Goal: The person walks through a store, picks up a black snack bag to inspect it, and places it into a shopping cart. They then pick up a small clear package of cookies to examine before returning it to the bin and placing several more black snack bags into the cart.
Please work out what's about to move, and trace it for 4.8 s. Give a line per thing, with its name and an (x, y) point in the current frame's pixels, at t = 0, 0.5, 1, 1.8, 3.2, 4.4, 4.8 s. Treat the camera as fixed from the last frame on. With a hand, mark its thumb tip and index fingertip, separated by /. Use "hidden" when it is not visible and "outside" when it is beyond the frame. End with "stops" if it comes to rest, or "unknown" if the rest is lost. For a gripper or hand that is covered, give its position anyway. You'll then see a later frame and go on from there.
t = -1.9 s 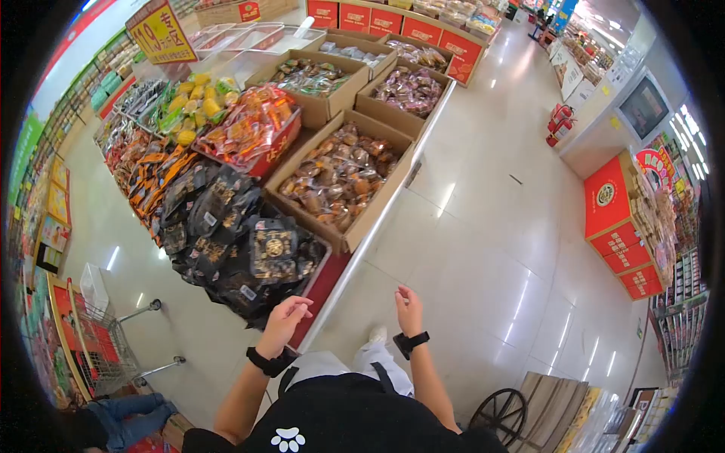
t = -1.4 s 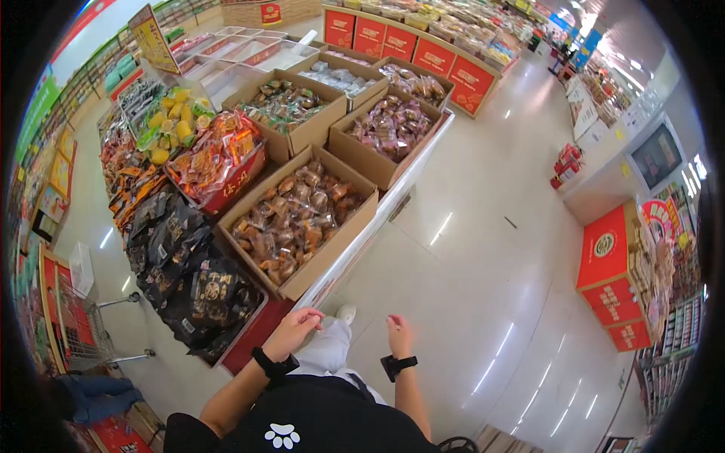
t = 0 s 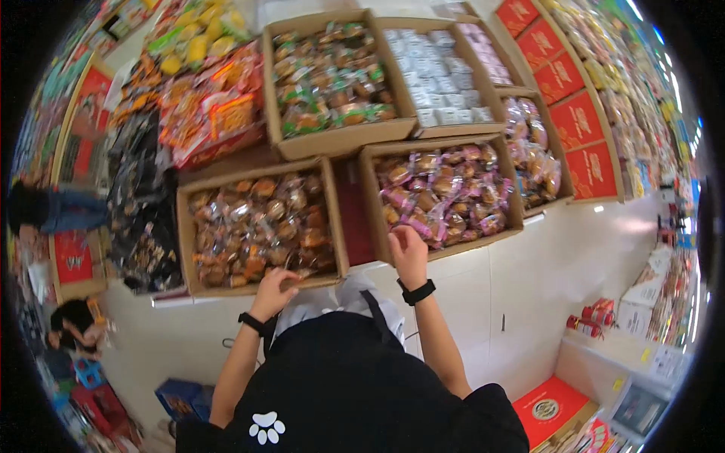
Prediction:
clear cookie packet with orange stripe: hidden hidden hidden (284, 255) (208, 300) (217, 286) (227, 293)
left hand: (296, 292)/(295, 280) (269, 295)/(269, 289) (250, 298)/(251, 292) (253, 284)/(254, 271) (207, 294)/(196, 287) (200, 295)/(201, 294) (208, 312)/(204, 274)
right hand: (392, 236)/(396, 231) (335, 257)/(345, 249) (337, 257)/(345, 244) (298, 258)/(297, 240) (226, 331)/(232, 254) (234, 306)/(244, 253) (241, 295)/(242, 259)

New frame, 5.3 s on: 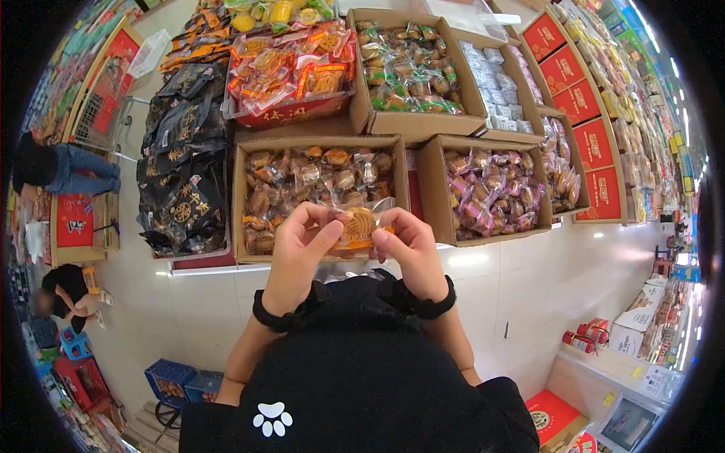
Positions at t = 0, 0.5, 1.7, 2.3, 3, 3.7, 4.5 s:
clear cookie packet with orange stripe: hidden hidden hidden (327, 214) (310, 236) (320, 232) (306, 239)
left hand: (334, 223)/(334, 219) (339, 221)/(341, 221) (271, 260)/(275, 254) (274, 256)/(279, 252) (284, 237)/(284, 220) (278, 230)/(287, 221) (270, 248)/(278, 212)
right hand: (376, 233)/(374, 232) (386, 229)/(381, 228) (365, 221)/(376, 208) (321, 236)/(329, 226) (321, 244)/(318, 234) (348, 226)/(332, 223) (353, 239)/(344, 207)

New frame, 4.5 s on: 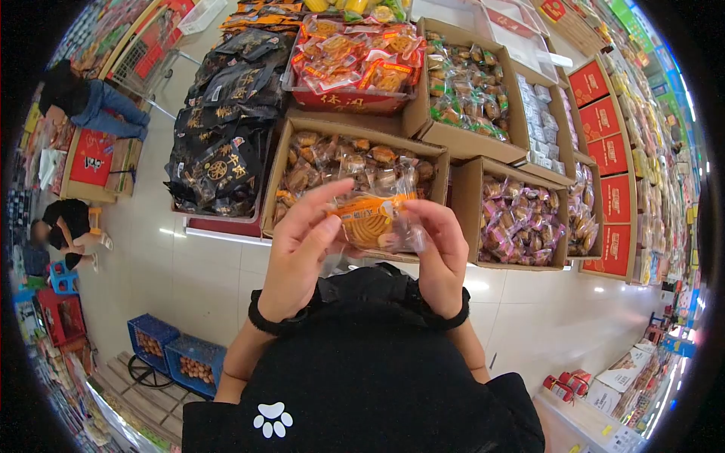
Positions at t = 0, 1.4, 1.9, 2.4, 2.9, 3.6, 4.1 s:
clear cookie packet with orange stripe: (372, 220) (354, 243) (359, 237) (356, 228) (352, 217) hidden hidden
left hand: (336, 220)/(349, 187) (325, 240)/(315, 208) (331, 234)/(322, 202) (351, 240)/(338, 209) (322, 254)/(325, 246) (188, 177)/(174, 161) (198, 174)/(190, 177)
right hand: (414, 230)/(413, 199) (372, 268)/(378, 253) (377, 258)/(385, 253) (357, 253)/(362, 241) (357, 214)/(356, 221) (327, 217)/(358, 218) (242, 204)/(261, 192)

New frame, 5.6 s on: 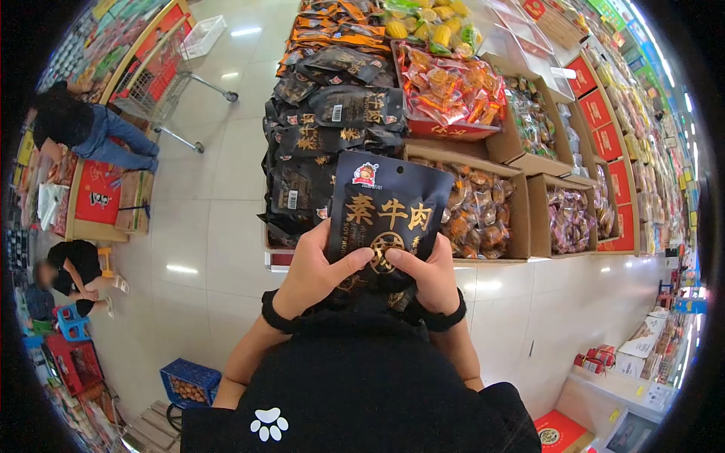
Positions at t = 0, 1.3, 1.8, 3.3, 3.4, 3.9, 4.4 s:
black snack bag with gold lettering: (385, 229) (385, 208) (382, 199) (374, 218) (377, 222) (381, 215) (384, 200)
black snack bag with gold lettering: (301, 190) (319, 191) (323, 185) (299, 183) stops
left hand: (370, 252)/(363, 227) (321, 212)/(312, 208) (303, 197)/(305, 189) (353, 240)/(347, 228) (351, 237)/(350, 233) (340, 226)/(348, 223) (315, 211)/(332, 187)
right hand: (391, 252)/(391, 230) (388, 213)/(398, 202) (386, 207)/(395, 197) (383, 238)/(380, 229) (389, 232)/(385, 224) (390, 223)/(388, 213) (394, 206)/(393, 198)

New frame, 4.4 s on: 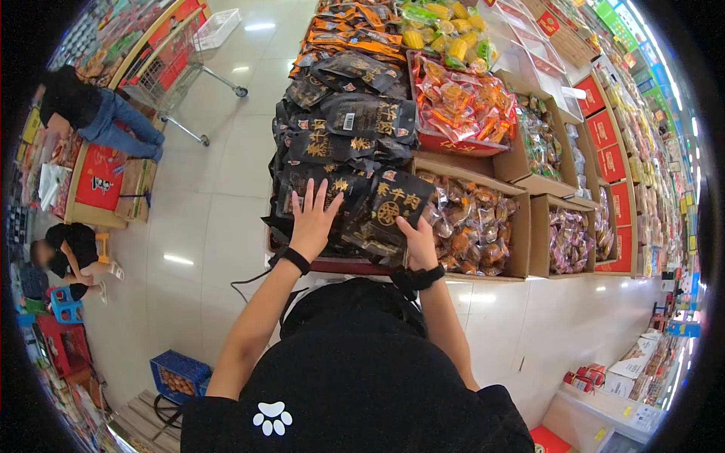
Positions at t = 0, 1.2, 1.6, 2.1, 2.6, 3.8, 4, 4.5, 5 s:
black snack bag with gold lettering: (389, 212) (241, 35) stops
black snack bag with gold lettering: (322, 195) (336, 229) (389, 221) (392, 232) (384, 239) (277, 214) (228, 197) (191, 135) (209, 68)
left hand: (320, 219)/(339, 195) (303, 212)/(301, 211) (391, 265)/(389, 253) (312, 244)/(313, 252) (350, 260)/(343, 240) (275, 242)/(276, 231) (210, 221)/(216, 213) (152, 134)/(157, 133) (158, 58)/(151, 53)
right hand: (400, 219)/(399, 211) (397, 231)/(395, 226) (390, 257)/(396, 222) (406, 252)/(410, 225) (395, 261)/(400, 230) (304, 237)/(306, 218) (253, 214)/(260, 201) (208, 154)/(222, 145) (220, 83)/(234, 76)

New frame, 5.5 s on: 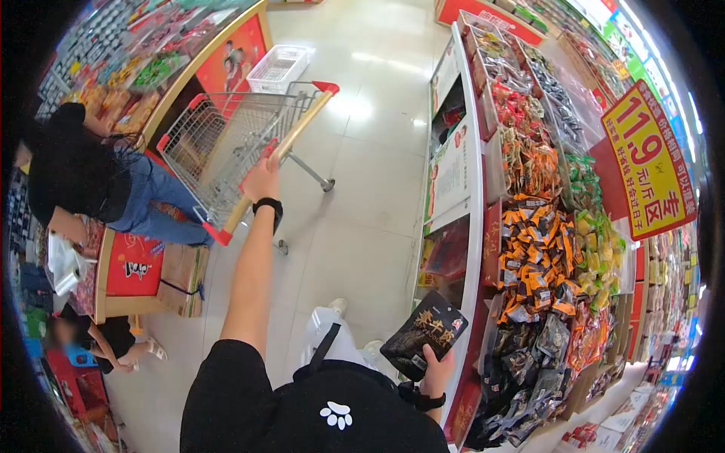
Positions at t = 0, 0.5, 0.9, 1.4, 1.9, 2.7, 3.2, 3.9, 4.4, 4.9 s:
black snack bag with gold lettering: (426, 335) (440, 331) (461, 362) (483, 395) (495, 392) (496, 350) (510, 352) (529, 387) (520, 387) (500, 387)
metal shopping cart with red corners: (232, 153) (259, 202) (261, 240) (283, 235) (318, 242) (318, 270) (335, 285) (420, 365) (400, 365) (415, 399)
left hand: (275, 158)/(267, 167) (284, 281)/(274, 274) (239, 335)/(222, 322) (338, 280)/(327, 273) (358, 326)/(357, 304) (339, 363)/(336, 343) (328, 383)/(326, 379) (458, 373)/(457, 363) (363, 421)/(353, 422) outside
right hand: (427, 348)/(439, 336) (441, 341)/(450, 328) (462, 370)/(472, 357) (479, 404)/(487, 396) (491, 402)/(497, 394) (495, 364)/(503, 349) (506, 367)/(516, 352) (524, 401)/(531, 388) (518, 399)/(524, 387) (506, 399)/(510, 385)

